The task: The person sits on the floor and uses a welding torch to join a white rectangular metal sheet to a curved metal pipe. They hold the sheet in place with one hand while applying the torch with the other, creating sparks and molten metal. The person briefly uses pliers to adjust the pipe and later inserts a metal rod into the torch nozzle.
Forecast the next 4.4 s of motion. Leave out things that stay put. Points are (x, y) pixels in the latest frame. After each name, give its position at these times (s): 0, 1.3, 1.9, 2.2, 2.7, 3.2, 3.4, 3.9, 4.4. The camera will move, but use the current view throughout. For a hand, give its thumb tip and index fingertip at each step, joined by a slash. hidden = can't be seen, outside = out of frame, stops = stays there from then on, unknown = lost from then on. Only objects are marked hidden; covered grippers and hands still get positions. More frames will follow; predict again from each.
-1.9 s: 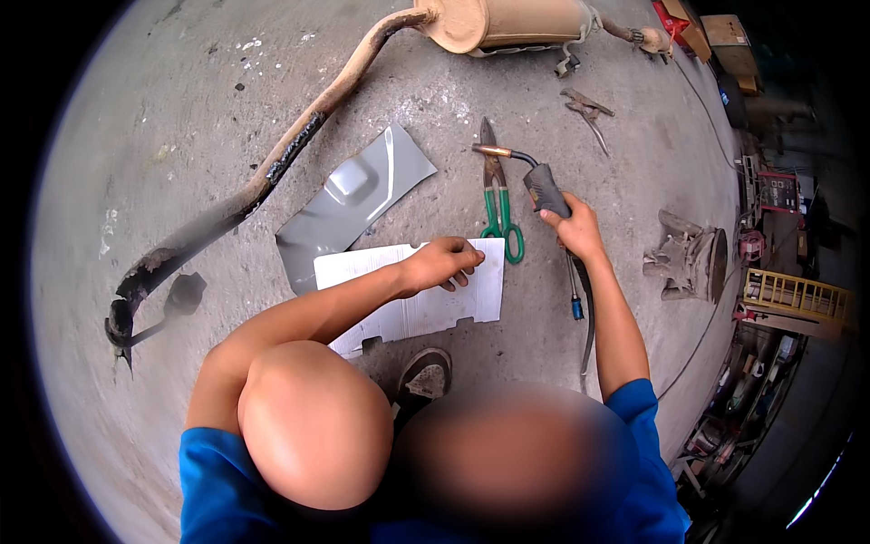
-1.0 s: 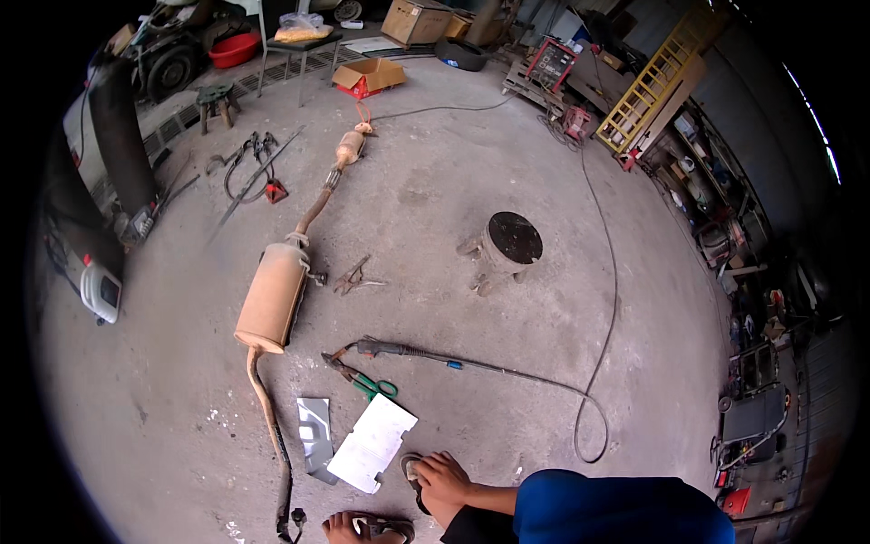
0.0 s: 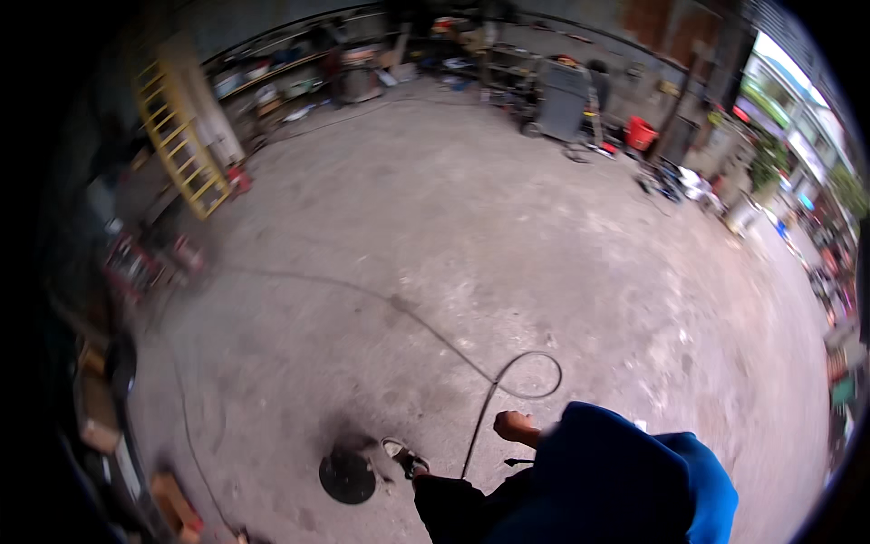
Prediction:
left hand: (400, 530)/(394, 531) (218, 460)/(221, 464) (147, 307)/(145, 307) (158, 309)/(156, 308) (157, 301)/(159, 298) (155, 298)/(157, 296) (155, 299)/(157, 297) (157, 297)/(158, 295) (179, 284)/(181, 278)
right hand: (498, 419)/(500, 418) (226, 244)/(228, 246) (174, 273)/(177, 276) (179, 271)/(181, 275) (191, 262)/(196, 266) (192, 262)/(195, 266) (192, 262)/(195, 265) (192, 262)/(197, 266) (189, 318)/(191, 326)

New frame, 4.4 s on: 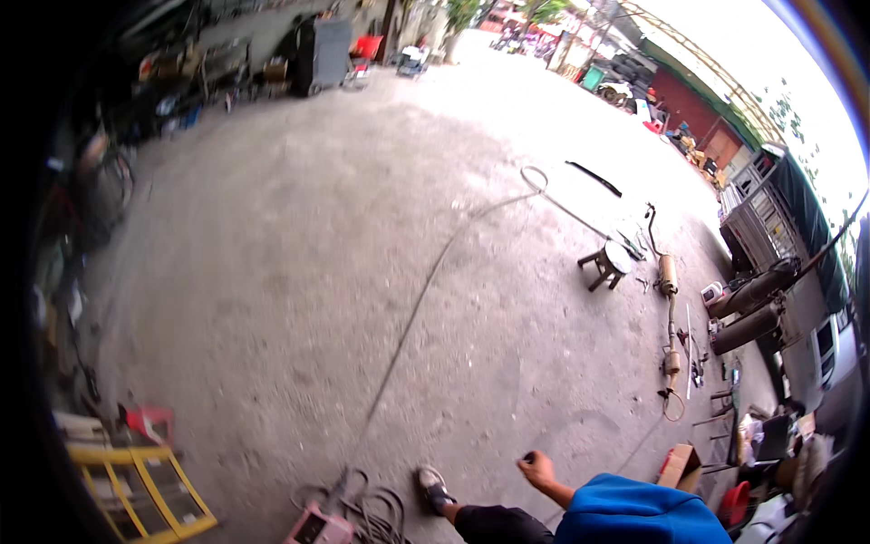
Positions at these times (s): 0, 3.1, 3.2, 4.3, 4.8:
white rectangular sheet: hidden (653, 214) (653, 214) (631, 245) (656, 241)
black welding torch with copper nozzle: (629, 248) (629, 248) (629, 248) (625, 284) (651, 258)
left hand: outside (606, 169)/(594, 168) (610, 168)/(599, 167) (621, 237)/(619, 237) (645, 230)/(643, 233)
right hand: (516, 462)/(524, 459) (640, 201)/(636, 211) (639, 202)/(634, 211) (615, 283)/(616, 290) (645, 260)/(641, 265)

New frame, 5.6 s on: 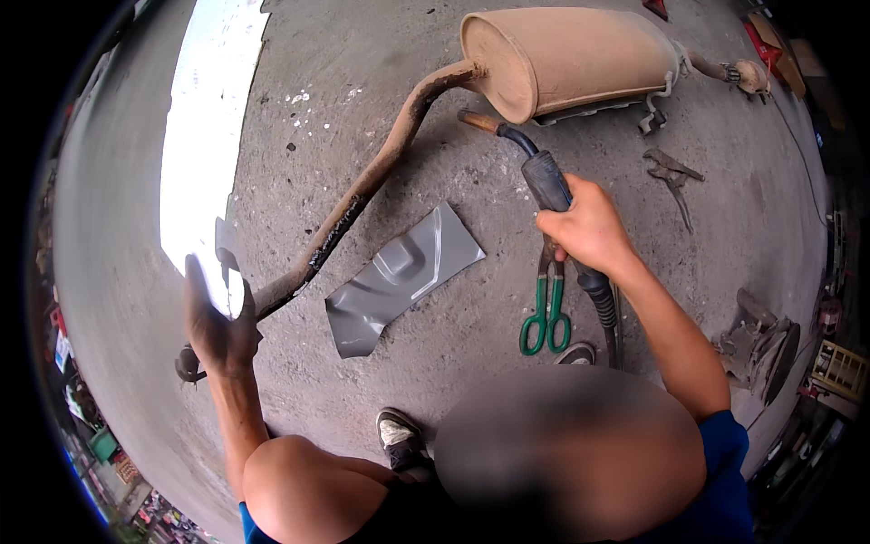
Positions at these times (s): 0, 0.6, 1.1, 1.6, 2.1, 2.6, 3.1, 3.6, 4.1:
white rectangular sheet: (207, 143) (209, 287) (234, 283) (381, 187) (405, 177) (324, 190) (334, 178) (344, 181) (430, 195)
black welding torch with copper nozzle: (555, 197) (528, 196) (484, 186) (481, 176) (491, 182) (511, 183) (500, 186) (493, 179) (514, 179)
left hand: (188, 277)/(199, 250) (225, 449)/(221, 423) (239, 438)/(232, 411) (298, 309)/(315, 279) (358, 278)/(372, 258) (308, 298)/(323, 274) (307, 311)/(322, 291) (292, 316)/(307, 292) (348, 295)/(360, 280)
right hand: (546, 218)/(552, 213) (519, 208)/(524, 202) (486, 220)/(499, 207) (486, 206)/(496, 212) (489, 211)/(502, 214) (500, 210)/(499, 210) (499, 210)/(509, 218) (494, 204)/(503, 215) (481, 199)/(488, 206)

